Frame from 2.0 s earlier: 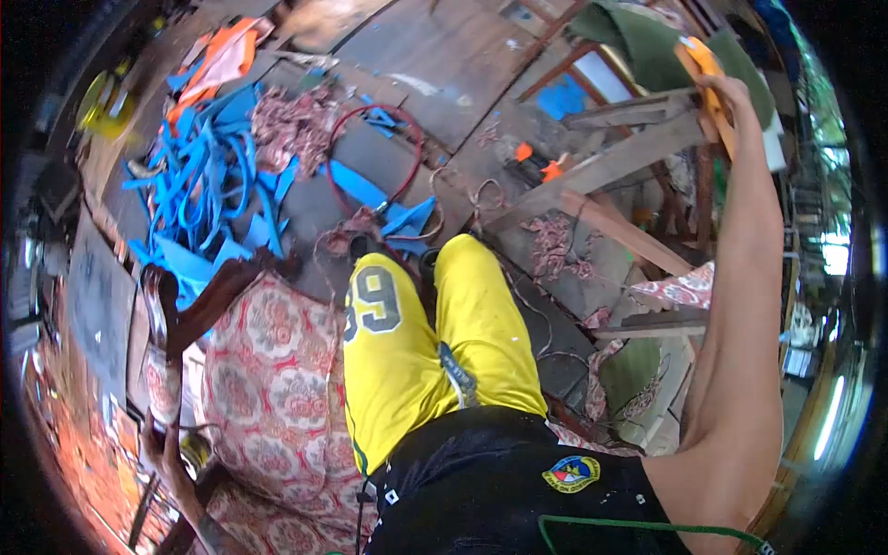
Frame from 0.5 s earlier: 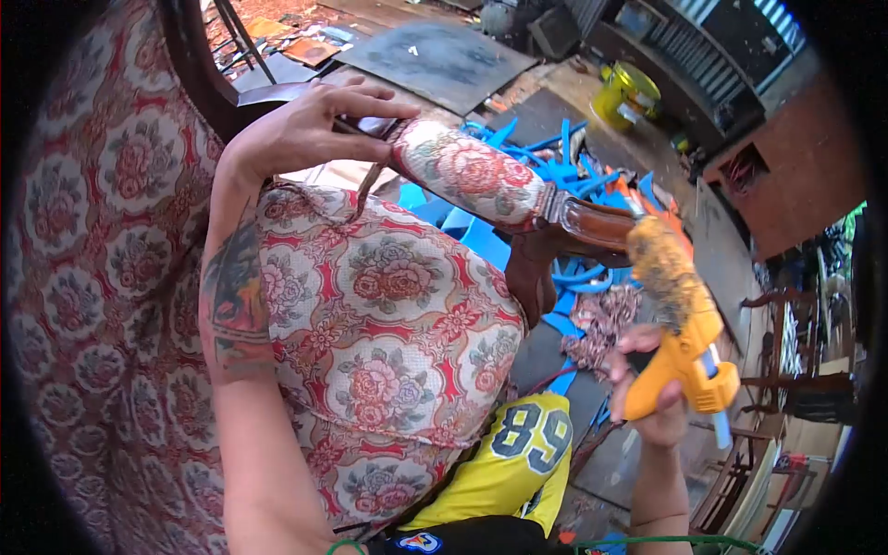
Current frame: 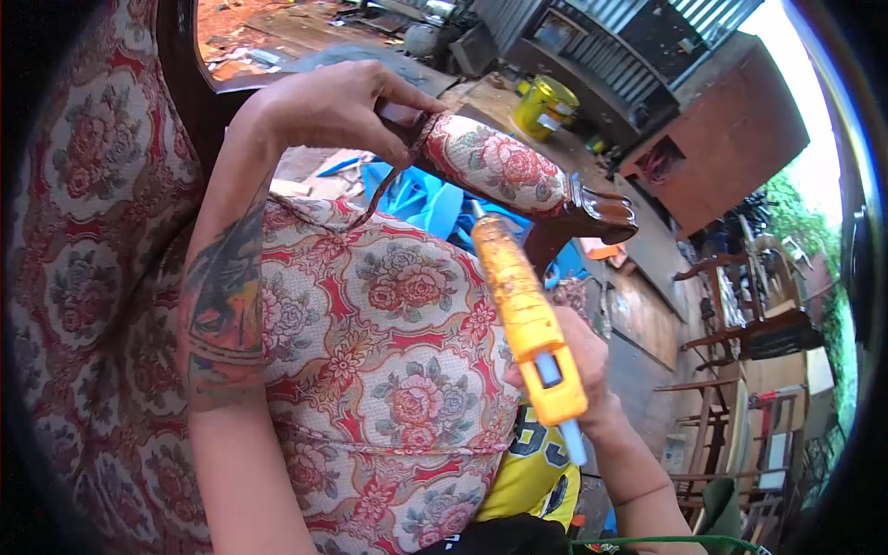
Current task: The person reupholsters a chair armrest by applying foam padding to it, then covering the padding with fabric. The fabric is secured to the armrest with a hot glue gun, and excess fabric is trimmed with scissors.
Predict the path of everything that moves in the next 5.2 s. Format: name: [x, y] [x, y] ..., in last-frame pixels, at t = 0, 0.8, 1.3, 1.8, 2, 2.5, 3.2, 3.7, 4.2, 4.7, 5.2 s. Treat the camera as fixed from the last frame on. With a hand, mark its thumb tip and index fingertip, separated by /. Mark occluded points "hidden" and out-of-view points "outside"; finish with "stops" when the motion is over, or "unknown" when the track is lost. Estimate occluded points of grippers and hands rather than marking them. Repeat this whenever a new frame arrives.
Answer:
yellow hot glue gun: [529, 319] [498, 301] [507, 299] [457, 284] [440, 281] [440, 270] [449, 255] [455, 252] [458, 255] stops
floral fabric trim strip: [382, 191] [380, 184] [417, 133] [426, 135] [424, 136] [433, 133] stops
left hand: [406, 163]/[442, 109] [413, 136]/[433, 124] [402, 166]/[408, 120] [397, 135]/[414, 122] [405, 123]/[420, 111] [405, 123]/[423, 124] [421, 127]/[427, 120] stops
right hand: [500, 375]/[524, 327] [475, 351]/[510, 303] [482, 348]/[511, 306] [453, 333]/[476, 281] [430, 335]/[459, 277] [433, 314]/[456, 274] [440, 299]/[457, 278] [446, 298]/[464, 276] [442, 287]/[459, 278] stops

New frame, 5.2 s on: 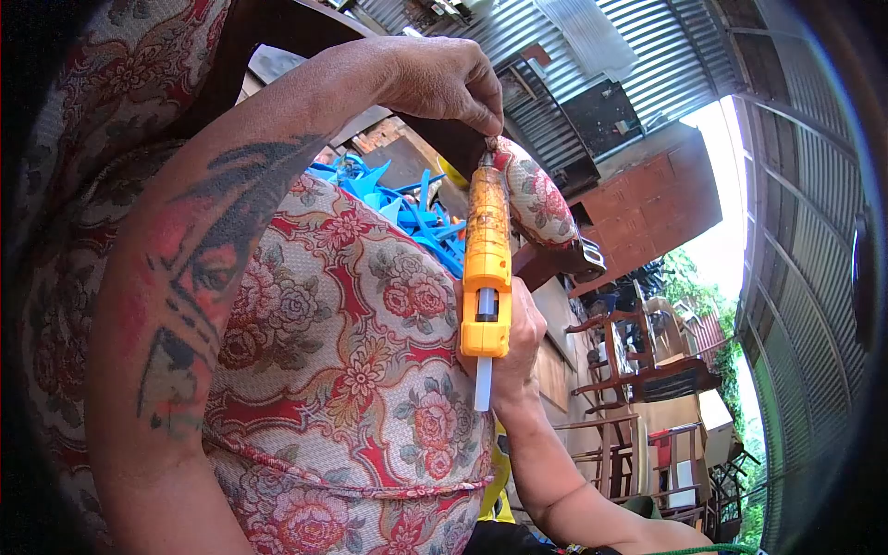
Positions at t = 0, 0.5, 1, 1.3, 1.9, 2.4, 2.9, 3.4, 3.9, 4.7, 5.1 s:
yellow hot glue gun: [487, 264] [489, 264] [490, 264] [489, 262] [490, 266] [495, 266] [496, 265] [506, 264] [512, 263] stops

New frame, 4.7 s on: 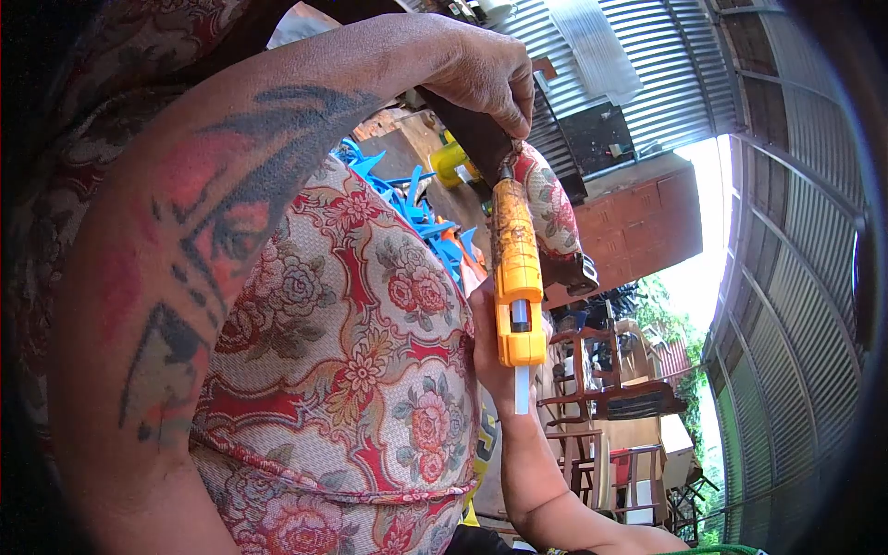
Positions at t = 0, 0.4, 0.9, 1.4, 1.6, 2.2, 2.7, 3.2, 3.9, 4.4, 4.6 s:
yellow hot glue gun: [518, 273] [519, 274] [519, 276] [520, 277] [520, 277] [520, 281] [521, 284] [510, 284] [633, 409] [501, 419] [455, 419]
left hand: [521, 139]/[511, 131] [522, 140]/[512, 132] [522, 140]/[513, 132] [522, 137]/[512, 130] [523, 141]/[513, 133] [521, 138]/[511, 131] [520, 138]/[512, 130] [521, 140]/[512, 130] [534, 159]/[529, 157] [512, 165]/[507, 162] [497, 160]/[493, 158]

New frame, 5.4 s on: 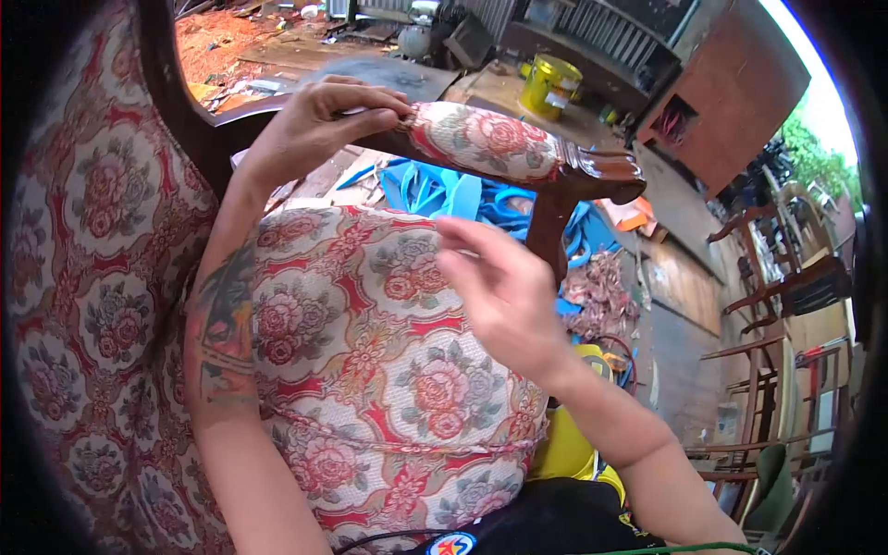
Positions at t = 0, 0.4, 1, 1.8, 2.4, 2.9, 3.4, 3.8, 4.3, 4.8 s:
floral fabric trim strip: [404, 125] [362, 153] [420, 153] [414, 147] [416, 148] [416, 161] [414, 150] [414, 151] [419, 157] [417, 159]
left hand: [388, 119]/[402, 111] [397, 113]/[409, 109] [406, 116]/[407, 103] [400, 110]/[416, 104] [412, 132]/[415, 110] [411, 130]/[413, 110] [397, 120]/[405, 106] [403, 146]/[407, 112] [412, 147]/[409, 112] [411, 146]/[409, 110]
right hand: [444, 262]/[442, 225] [318, 170]/[313, 170] [407, 174]/[409, 168] [409, 183]/[406, 159] [419, 197]/[399, 162] [421, 199]/[416, 180] [423, 195]/[415, 172] [425, 193]/[412, 173] [437, 199]/[416, 176] [435, 203]/[414, 174]

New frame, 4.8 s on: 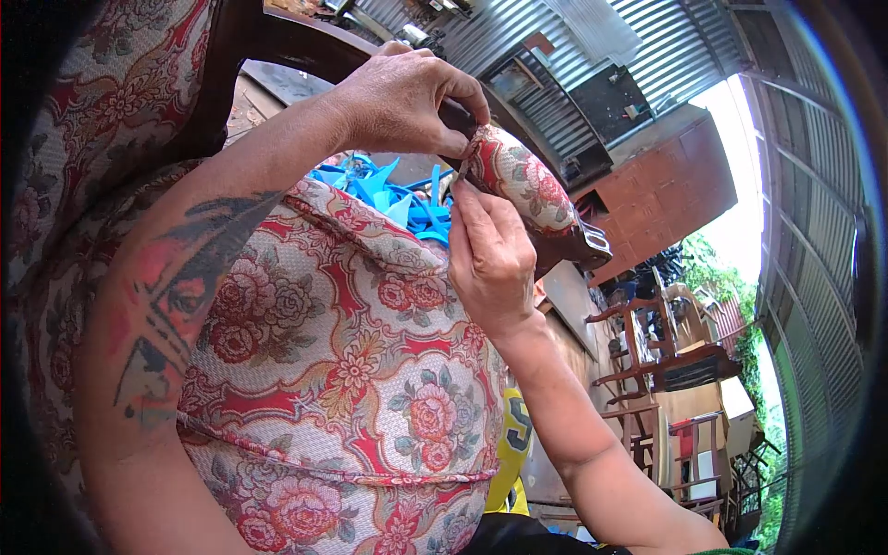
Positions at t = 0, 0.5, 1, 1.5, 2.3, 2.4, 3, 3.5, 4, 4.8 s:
left hand: [464, 154]/[472, 121] [443, 146]/[471, 112] [405, 151]/[457, 154] [429, 160]/[466, 155] [430, 160]/[475, 157] [428, 160]/[474, 156] [427, 162]/[473, 160] [428, 164]/[473, 159] [422, 165]/[470, 160] [467, 145]/[483, 127]
right hand: [455, 218]/[459, 182] [454, 212]/[461, 181] [456, 209]/[461, 182] [463, 211]/[467, 185] [476, 226]/[476, 181] [474, 226]/[473, 179] [483, 221]/[476, 182] stops

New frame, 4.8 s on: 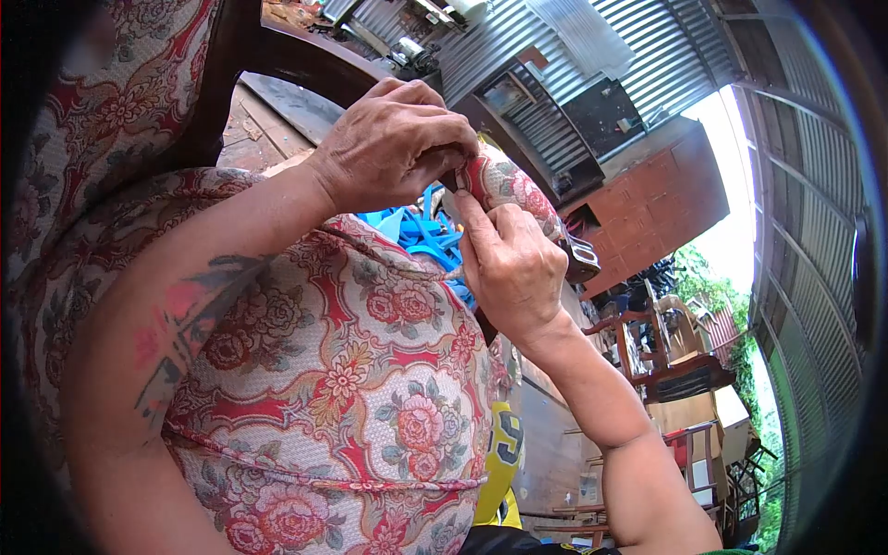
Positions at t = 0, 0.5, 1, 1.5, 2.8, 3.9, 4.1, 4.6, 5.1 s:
left hand: [454, 160]/[470, 142] [453, 173]/[472, 147] [451, 181]/[477, 144] [451, 176]/[473, 145] [451, 173]/[474, 144] [443, 185]/[474, 144] [442, 170]/[475, 147] [425, 71]/[422, 66] [456, 149]/[468, 135]

